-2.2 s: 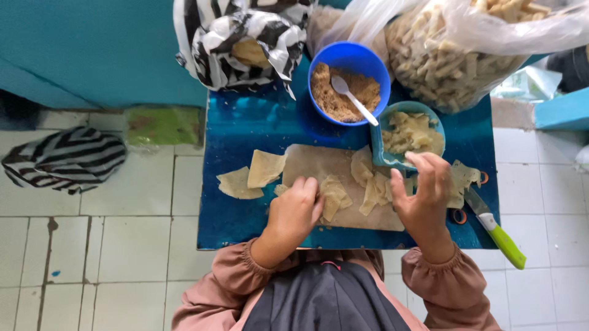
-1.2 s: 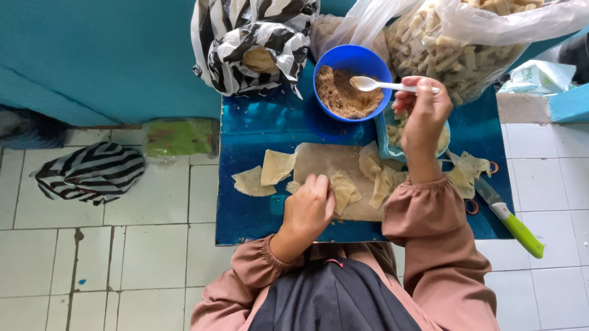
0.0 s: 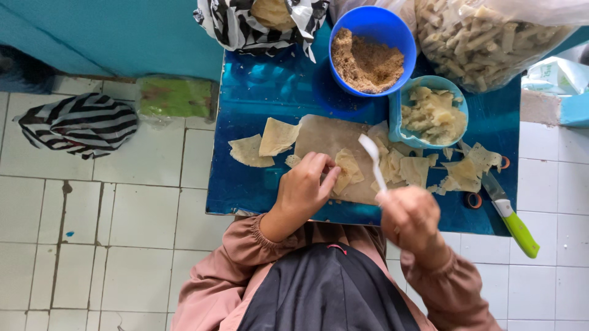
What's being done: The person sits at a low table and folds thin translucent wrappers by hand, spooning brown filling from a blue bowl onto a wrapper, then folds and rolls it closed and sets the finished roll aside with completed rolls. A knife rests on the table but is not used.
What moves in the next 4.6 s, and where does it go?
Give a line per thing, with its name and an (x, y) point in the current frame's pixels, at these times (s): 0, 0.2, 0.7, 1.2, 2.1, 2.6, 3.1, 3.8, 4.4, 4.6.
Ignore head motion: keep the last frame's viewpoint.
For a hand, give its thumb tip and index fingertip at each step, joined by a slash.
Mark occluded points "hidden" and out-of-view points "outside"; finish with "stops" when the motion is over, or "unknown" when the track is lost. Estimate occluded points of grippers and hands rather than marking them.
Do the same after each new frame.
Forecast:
white plastic spoon: (375, 164) (369, 82) (368, 71) stops
thin pale yellow wrapper: (348, 171) (347, 171) (351, 167) (353, 170) (348, 171) (346, 173) (343, 165) (344, 162) stops
left hand: (336, 168)/(330, 167) (337, 168)/(333, 168) (340, 177)/(348, 172) (337, 175)/(349, 168) (338, 170)/(346, 158) (339, 169)/(346, 162) (337, 187)/(337, 172) (333, 179)/(336, 171) (337, 165)/(338, 163) (336, 166)/(336, 162)
right hand: (382, 197)/(379, 192) (386, 120)/(384, 109) (362, 168)/(370, 166) (366, 169)/(369, 163) (354, 169)/(363, 160) (356, 179)/(352, 170) (351, 174)/(354, 170) stops

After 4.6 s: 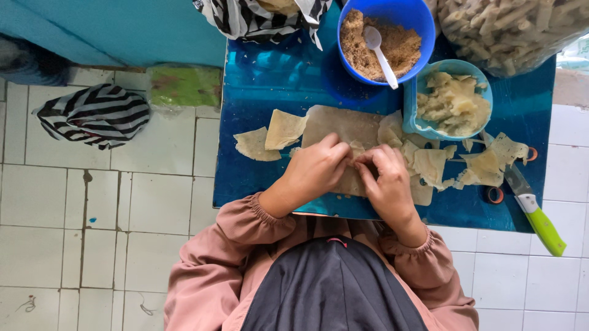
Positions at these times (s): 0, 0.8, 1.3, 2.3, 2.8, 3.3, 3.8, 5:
thin pale yellow wrapper: (355, 152) (356, 154) (356, 151) (360, 144) (392, 113) hidden hidden hidden
thin triangular wrapper: (284, 130) (284, 130) (284, 130) (284, 130) (291, 127) (295, 129) (338, 142) (326, 155)
left hand: (346, 159)/(346, 155) (347, 157)/(345, 153) (342, 161)/(345, 154) (347, 158)/(356, 133) (292, 138)/(277, 106) (285, 125)/(282, 120) (323, 147)/(327, 131) (324, 144)/(325, 140)
right hand: (358, 165)/(361, 161) (358, 167)/(357, 158) (358, 164)/(358, 155) (370, 162)/(367, 141) (401, 121)/(405, 114) (527, 46)/(528, 28) (347, 141)/(354, 131) (328, 165)/(335, 125)

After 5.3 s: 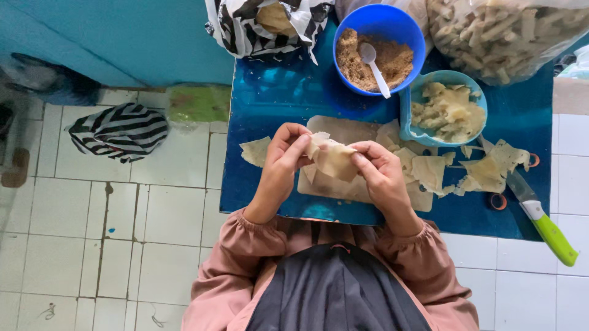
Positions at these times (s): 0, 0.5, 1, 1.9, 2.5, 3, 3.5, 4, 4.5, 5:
thin triangular wrapper: (327, 154) (310, 157) (346, 167) (340, 157) stops
thin translucent wrapper piece: hidden (421, 159) (451, 158) stops
torn wrapper scrap: (393, 163) (393, 163) (393, 163) (393, 163) (386, 193) (377, 185) (370, 182) (332, 163) (319, 171) (342, 174)
left hand: (305, 135)/(309, 133) (304, 137)/(312, 133) (342, 161)/(344, 158) (306, 171)/(323, 164) (370, 184)/(377, 157) (380, 198)/(378, 171) (367, 196)/(365, 172) (335, 168)/(343, 164) (322, 179)/(320, 171) (338, 183)/(334, 175)
right hand: (355, 156)/(349, 148) (442, 158)/(437, 149) (348, 183)/(356, 156) (374, 188)/(364, 180) (416, 174)/(404, 175) (399, 175)/(389, 172) (382, 180)/(382, 170) (421, 175)/(427, 169) (445, 164)/(450, 162) (458, 161)/(460, 157)

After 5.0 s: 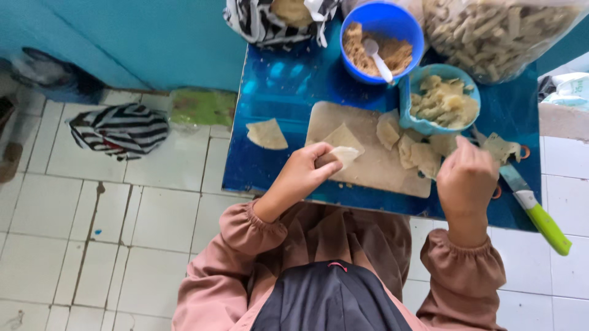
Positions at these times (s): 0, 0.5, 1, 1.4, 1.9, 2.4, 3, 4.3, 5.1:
thin triangular wrapper: (342, 141) (342, 141) (342, 141) (342, 141) (342, 141) (342, 141) (353, 148) (343, 146) (343, 146)
torn wrapper scrap: (342, 157) (337, 155) (354, 160) (348, 168) (348, 152) (348, 152) hidden hidden hidden
left hand: (339, 164)/(335, 158) (343, 156)/(335, 149) (338, 157)/(336, 145) (334, 157)/(334, 155) (334, 150)/(323, 142) (332, 147)/(323, 143) (348, 147)/(349, 136) (334, 148)/(319, 145) (333, 147)/(321, 145)
right hand: (453, 152)/(455, 148) (381, 172)/(387, 151) (372, 163)/(362, 155) (362, 164)/(367, 151) (410, 140)/(424, 126) (407, 126)/(409, 121) (427, 140)/(441, 127) (372, 147)/(351, 125) (410, 134)/(418, 114)

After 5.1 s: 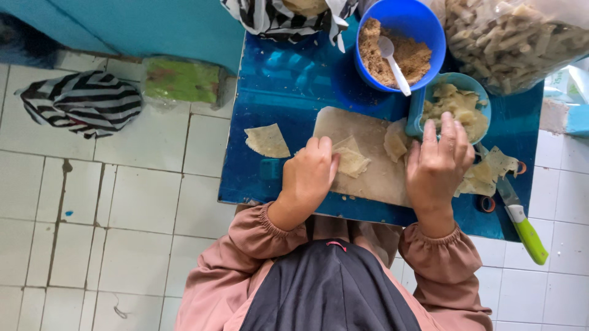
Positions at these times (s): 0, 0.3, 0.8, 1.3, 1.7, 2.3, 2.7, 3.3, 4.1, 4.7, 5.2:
white plastic spoon: (394, 65) (394, 65) (400, 43) (423, 51) (408, 127) (360, 171) (400, 78) (385, 63) stops
left hand: (338, 155)/(325, 152) (338, 155)/(325, 152) (334, 156)/(329, 155) (333, 160)/(328, 158) (332, 159)/(323, 157) (336, 158)/(331, 155) (344, 160)/(339, 159) (345, 168)/(352, 164) (339, 162)/(339, 160) (332, 172)/(338, 163) (336, 160)/(343, 151)
right hand: (418, 145)/(429, 127) (411, 134)/(431, 117) (406, 44)/(402, 42) (481, 50)/(458, 50) (471, 130)/(443, 124) (377, 209)/(372, 197) (387, 100)/(411, 67) (363, 162)/(369, 160) (354, 167)/(353, 159) (352, 164)/(356, 161) (352, 161)/(353, 154)

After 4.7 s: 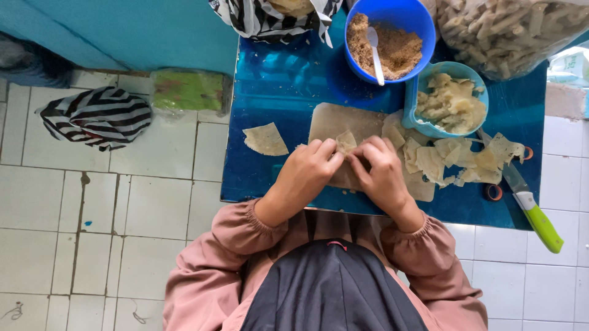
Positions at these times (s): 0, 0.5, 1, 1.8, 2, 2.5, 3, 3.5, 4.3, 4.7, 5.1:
thin triangular wrapper: (346, 145) (345, 145) (346, 144) (346, 145) (348, 142) (346, 138) (353, 139) (347, 130) hidden hidden hidden
thin fan-shaped wrapper: (265, 140) (265, 140) (265, 140) (265, 140) (265, 140) (265, 140) (265, 140) (265, 140) (265, 140) (275, 142) (296, 148)
left hand: (330, 167)/(335, 158) (333, 155)/(340, 145) (335, 152)/(339, 147) (338, 144)/(337, 141) (333, 155)/(341, 146) (337, 137)/(332, 133) (342, 142)/(350, 129) (327, 138)/(339, 110) (262, 139)/(253, 116) (265, 132)/(261, 128) (286, 142)/(284, 138)
right hand: (350, 158)/(354, 156) (350, 156)/(350, 149) (351, 158)/(349, 152) (351, 153)/(351, 148) (349, 155)/(351, 148) (351, 145)/(353, 140) (353, 148)/(357, 136) (355, 144)/(352, 127) (588, 10)/(588, 1) (340, 150)/(337, 132) (302, 155)/(298, 136)

